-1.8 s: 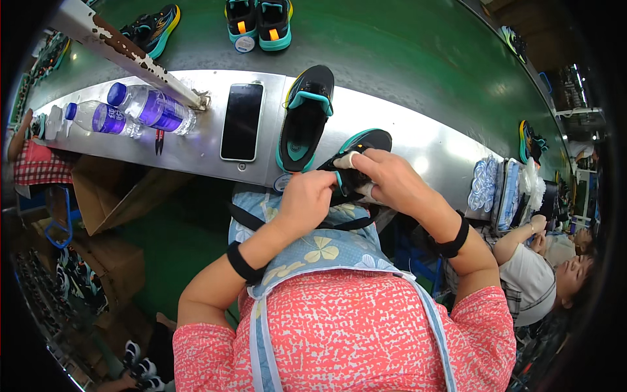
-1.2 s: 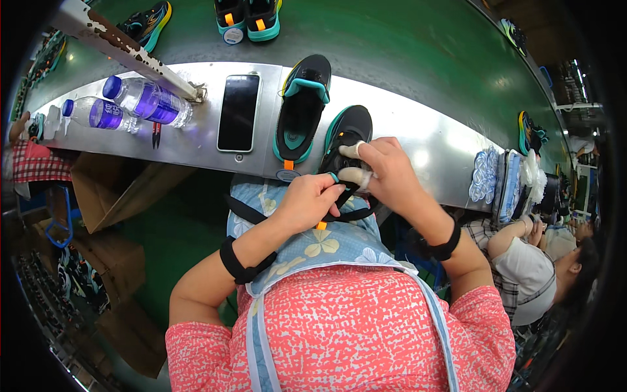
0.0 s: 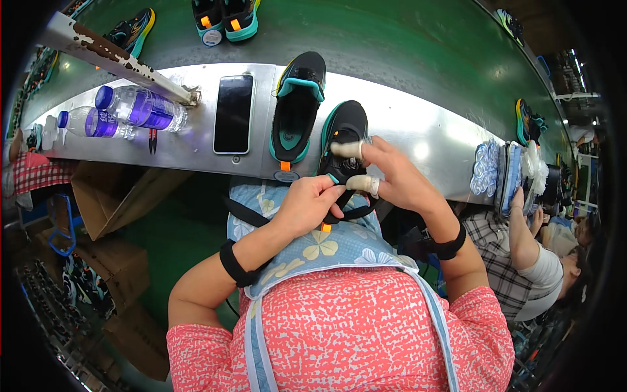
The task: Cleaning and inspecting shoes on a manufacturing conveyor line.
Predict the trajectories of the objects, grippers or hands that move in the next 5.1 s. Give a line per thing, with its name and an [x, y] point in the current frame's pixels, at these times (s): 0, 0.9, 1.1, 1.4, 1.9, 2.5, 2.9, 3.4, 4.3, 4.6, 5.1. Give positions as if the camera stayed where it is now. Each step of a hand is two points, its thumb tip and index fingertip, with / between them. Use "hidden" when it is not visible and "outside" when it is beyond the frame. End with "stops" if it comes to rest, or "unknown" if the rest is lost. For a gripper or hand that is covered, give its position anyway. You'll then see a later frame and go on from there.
black and teal sneaker (right foot): [342, 157] [343, 157] [341, 157] [342, 158] [342, 159] [340, 159] [342, 159] [344, 152] [423, 146] stops
black and teal sneaker (left foot): [298, 107] [298, 107] [298, 107] [298, 107] [298, 107] [298, 107] [298, 107] [298, 107] [333, 158] stops
left hand: [341, 189]/[341, 199] [342, 187]/[344, 195] [341, 189]/[343, 196] [342, 186]/[344, 194] [351, 186]/[325, 133] [349, 185]/[323, 135] [351, 195]/[322, 135] [344, 179]/[357, 151] [311, 155]/[316, 143] [313, 154]/[319, 144] [304, 156]/[306, 159]
right hand: [351, 179]/[357, 158] [346, 175]/[344, 147] [349, 183]/[346, 154] [342, 173]/[348, 149] [327, 166]/[335, 133] [361, 181]/[345, 134] [359, 178]/[338, 152] [349, 188]/[367, 144] [345, 178]/[331, 133] [346, 174]/[329, 132] [359, 175]/[327, 145]

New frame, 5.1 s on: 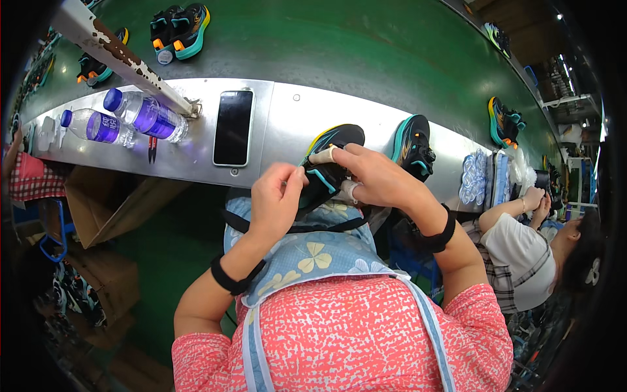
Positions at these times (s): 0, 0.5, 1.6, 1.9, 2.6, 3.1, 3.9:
left hand: [301, 168]/[303, 170] [317, 190]/[322, 201] [323, 193]/[323, 204] [327, 196]/[328, 206] [326, 197]/[330, 204] [328, 196]/[332, 203] [328, 202]/[331, 207]
right hand: [353, 184]/[323, 157] [331, 186]/[329, 162] [336, 182]/[328, 156] [329, 190]/[325, 162] [325, 189]/[332, 168] [331, 184]/[334, 162] [324, 192]/[320, 165]

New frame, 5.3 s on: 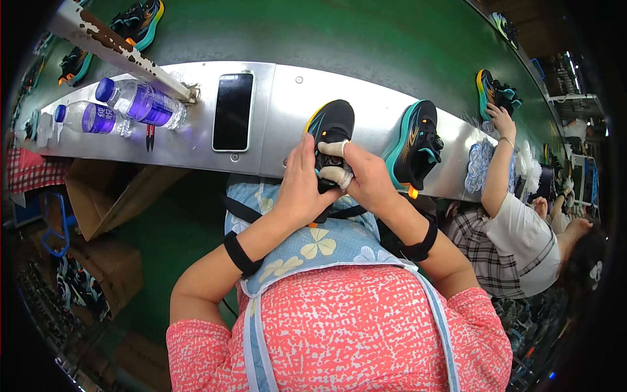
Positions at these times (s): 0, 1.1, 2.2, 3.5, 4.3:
black and teal sneaker (left foot): [326, 154] [330, 155] [330, 149] [226, 23] [226, 23]
black and teal sneaker (right foot): [509, 99] [509, 99] [509, 99] [509, 99] [480, 108]
black and teal sneaker (left foot): [488, 95] [488, 95] [488, 95] [488, 95] [458, 78]
left hand: [339, 190]/[307, 132] [339, 183]/[319, 130] [319, 225]/[335, 190] [345, 178]/[360, 146] [348, 203]/[367, 162]
right hand: [329, 170]/[327, 145] [348, 173]/[333, 128] [457, 133]/[461, 116] [479, 109]/[483, 102] [465, 99]/[468, 94]

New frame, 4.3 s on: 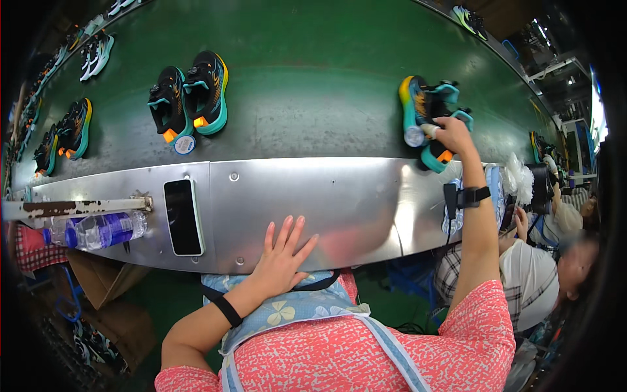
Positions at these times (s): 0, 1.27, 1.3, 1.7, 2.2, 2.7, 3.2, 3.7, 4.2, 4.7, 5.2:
black and teal sneaker (right foot): [447, 139] [257, 280] [259, 278] [282, 269] [286, 266] [290, 261] [289, 272] [281, 265] [286, 269] stops
black and teal sneaker (left foot): [416, 108] [233, 220] stops
left hand: [306, 278]/[316, 239] [260, 277]/[252, 258] [260, 275]/[254, 256] [266, 249]/[265, 239] [283, 268]/[286, 274] [288, 271]/[287, 282] [290, 272]/[292, 284] [295, 275]/[292, 278] [295, 277]/[293, 280] [296, 278]/[294, 284] [295, 283]/[301, 286]
right hand: [429, 130]/[434, 120] [292, 275]/[252, 246] [292, 275]/[253, 247] [308, 267]/[279, 256] [305, 270]/[274, 250] [297, 281]/[288, 258] [297, 273]/[293, 253] [301, 271]/[297, 248] [300, 269]/[304, 253] [300, 268]/[298, 248] [305, 267]/[303, 244]

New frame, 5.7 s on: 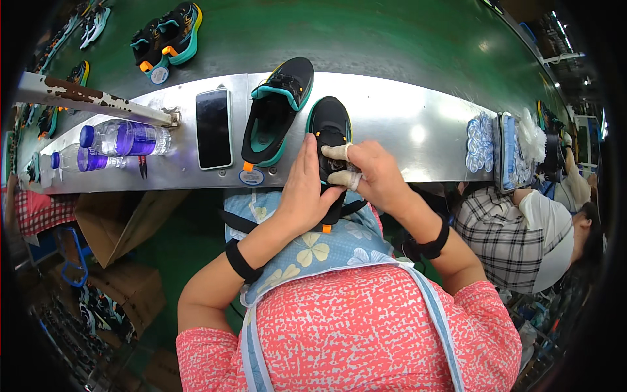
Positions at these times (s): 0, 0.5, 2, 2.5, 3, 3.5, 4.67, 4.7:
black and teal sneaker (right foot): [330, 155] [333, 155] [344, 148] [410, 120] stops
black and teal sneaker (left foot): [277, 111] [277, 111] [277, 111] [307, 149] [324, 155] [315, 152] [309, 151] [309, 151]
left hand: [339, 187]/[309, 135] [346, 186]/[318, 131] [251, 122]/[254, 98] [285, 145]/[292, 127] [286, 144]/[291, 142] [314, 178]/[319, 188] [318, 181]/[327, 185] [318, 181]/[327, 185]
right hand: [336, 180]/[326, 152] [321, 168]/[318, 138] [374, 168]/[370, 128] [367, 156]/[362, 111] [344, 178]/[313, 148] [329, 175]/[316, 148] [318, 177]/[324, 155] [316, 178]/[324, 157]

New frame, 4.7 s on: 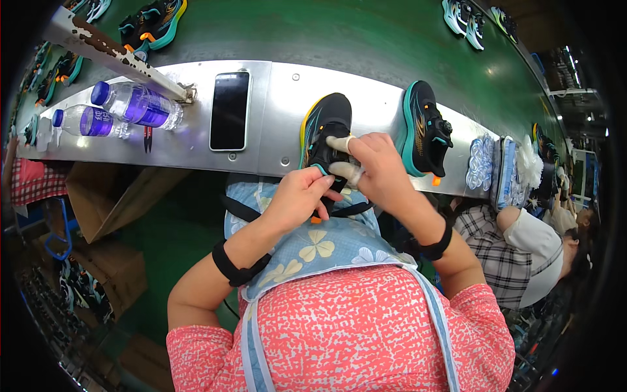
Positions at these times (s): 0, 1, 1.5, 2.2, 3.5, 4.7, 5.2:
black and teal sneaker (right foot): [426, 130] [426, 130] [426, 130] [426, 130] [426, 130] [426, 130] [367, 114]
black and teal sneaker (left foot): [325, 147] [328, 148] [332, 152] [335, 154] [339, 153] [343, 151] [326, 107]
left hand: [332, 177]/[338, 183] [334, 178]/[342, 182] [323, 180]/[311, 146] [323, 186]/[319, 141] [350, 184]/[334, 127] [338, 225]/[351, 188] [344, 168]/[350, 151]
right hand: [332, 173]/[342, 153] [343, 174]/[341, 144] [353, 175]/[341, 135] [345, 177]/[337, 150] [333, 172]/[328, 133] [467, 113]/[465, 103] [390, 132]/[388, 117]

